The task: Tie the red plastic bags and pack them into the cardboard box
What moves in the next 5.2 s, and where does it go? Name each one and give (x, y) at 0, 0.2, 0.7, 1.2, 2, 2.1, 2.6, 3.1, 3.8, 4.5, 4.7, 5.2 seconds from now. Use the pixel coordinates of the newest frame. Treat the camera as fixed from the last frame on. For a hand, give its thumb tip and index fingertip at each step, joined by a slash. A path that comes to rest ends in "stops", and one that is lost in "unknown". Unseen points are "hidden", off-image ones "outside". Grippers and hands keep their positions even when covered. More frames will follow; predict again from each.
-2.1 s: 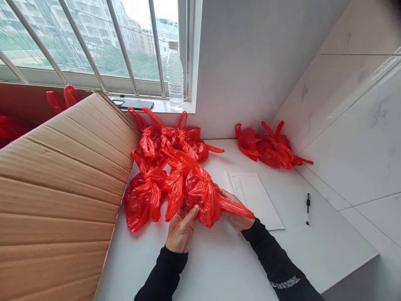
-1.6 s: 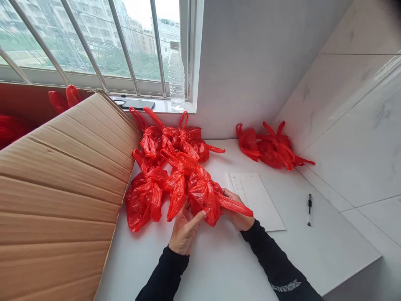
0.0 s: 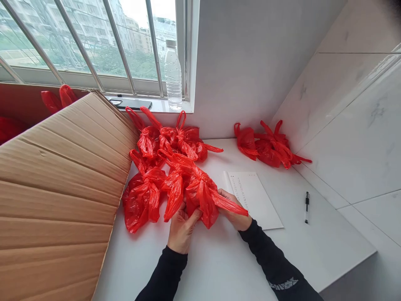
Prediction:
red plastic bag: (202, 196) (205, 198) (209, 199) (205, 196) (212, 204) (213, 204) (211, 203) (213, 208) (210, 205) (213, 205) stops
left hand: (202, 207)/(197, 195) (205, 207)/(203, 200) (209, 208)/(203, 199) (202, 204)/(203, 196) (215, 216)/(211, 206) (216, 216)/(211, 205) (207, 210)/(203, 213) (209, 214)/(206, 216) (204, 208)/(199, 199) (209, 212)/(203, 198) (210, 211)/(203, 195) (211, 211)/(214, 206)
right hand: (213, 205)/(213, 201) (215, 198)/(215, 202) (219, 192)/(216, 202) (213, 202)/(208, 194) (219, 192)/(218, 188) (220, 191)/(220, 190) (225, 195)/(225, 194) (220, 193)/(221, 192) (216, 197)/(215, 190) (216, 197)/(215, 184) (218, 194)/(220, 182) (220, 193)/(221, 182)

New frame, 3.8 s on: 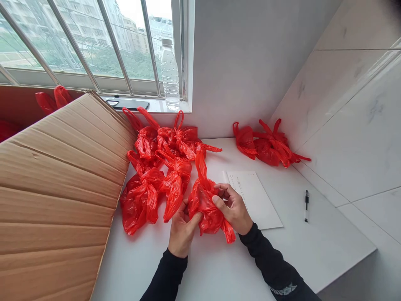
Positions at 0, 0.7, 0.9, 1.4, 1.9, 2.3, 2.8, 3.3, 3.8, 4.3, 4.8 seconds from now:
red plastic bag: (207, 207) (210, 206) (211, 204) (213, 204) (213, 203) (210, 203) (200, 193) (195, 192) (200, 191) (193, 206) (145, 237)
red plastic bag: (140, 201) (140, 201) (140, 201) (140, 201) (140, 201) (140, 201) (140, 201) (140, 201) (145, 193) (108, 200) hidden
left hand: (202, 209)/(198, 200) (207, 213)/(202, 199) (208, 213)/(201, 196) (209, 212)/(212, 207) (210, 212)/(215, 209) (203, 210)/(206, 209) (187, 232)/(188, 216) (143, 212)/(136, 196) (154, 200)/(140, 184) (102, 195)/(107, 193) unknown
right hand: (214, 198)/(213, 191) (214, 198)/(213, 185) (216, 195)/(218, 182) (218, 194)/(219, 183) (217, 193)/(219, 183) (217, 191)/(217, 181) (202, 181)/(204, 168) (198, 184)/(200, 169) (206, 193)/(210, 175) (202, 209)/(208, 191) unknown

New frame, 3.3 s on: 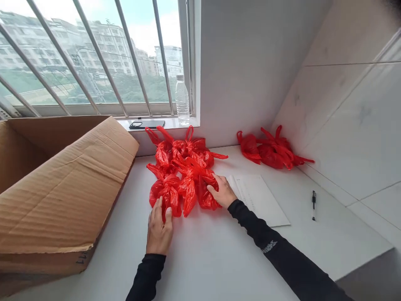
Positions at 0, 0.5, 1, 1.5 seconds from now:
red plastic bag: (208, 191) (213, 189) (207, 201) (181, 209)
red plastic bag: (165, 193) (169, 192) (149, 193) hidden
left hand: (168, 207)/(162, 195) (175, 198)/(164, 185) (145, 190)/(147, 189) unknown
right hand: (211, 185)/(212, 173) (218, 192)/(220, 176) (215, 204)/(219, 190) outside

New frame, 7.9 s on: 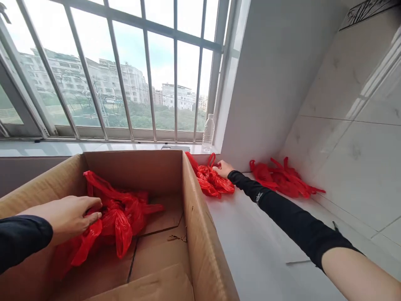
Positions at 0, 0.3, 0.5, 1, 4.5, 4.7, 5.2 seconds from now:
red plastic bag: hidden (79, 239) (69, 255) (75, 250) (92, 240) stops
red plastic bag: (216, 176) (218, 176) (218, 166) (173, 175) (45, 300) stops
red plastic bag: (207, 182) (207, 182) (207, 182) (207, 182) (207, 182) (211, 184) (224, 168)
right hand: (213, 166)/(215, 164) (214, 166)/(214, 166) (219, 150)/(219, 152) (168, 157)/(170, 163) (207, 171)/(209, 171) (204, 183)/(206, 181) (225, 148)/(224, 150)

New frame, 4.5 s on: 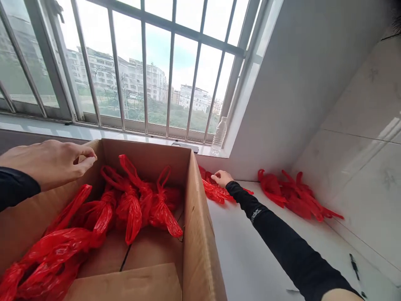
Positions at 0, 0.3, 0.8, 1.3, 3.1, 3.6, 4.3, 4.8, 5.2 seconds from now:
red plastic bag: (216, 191) (214, 186) (234, 170) (108, 240) outside stops
red plastic bag: hidden hidden hidden hidden (229, 162) (119, 253) (112, 278) stops
red plastic bag: (230, 195) (230, 195) (230, 195) (230, 195) (230, 195) (230, 195) (229, 195) (231, 153) (181, 226)
right hand: (213, 173)/(214, 172) (208, 185)/(210, 182) (234, 151)/(234, 153) (121, 189)/(136, 184) (233, 144)/(230, 145) (138, 199)/(140, 187) (229, 186)/(231, 185) (242, 141)/(241, 135) (181, 190)/(173, 191)

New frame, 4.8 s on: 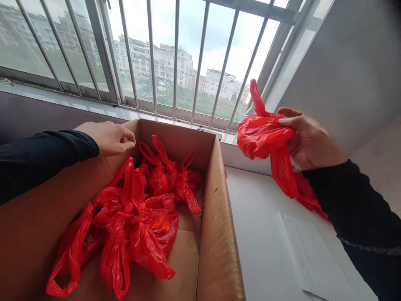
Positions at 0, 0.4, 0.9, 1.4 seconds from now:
red plastic bag: (263, 136) (207, 197) (183, 224) (189, 224)
left hand: (133, 144)/(133, 144) (137, 148)/(135, 149) (139, 148)/(137, 148) (182, 222)/(172, 234)
right hand: (277, 124)/(276, 117) (207, 166)/(200, 166) (192, 174)/(186, 175) (194, 168)/(189, 172)

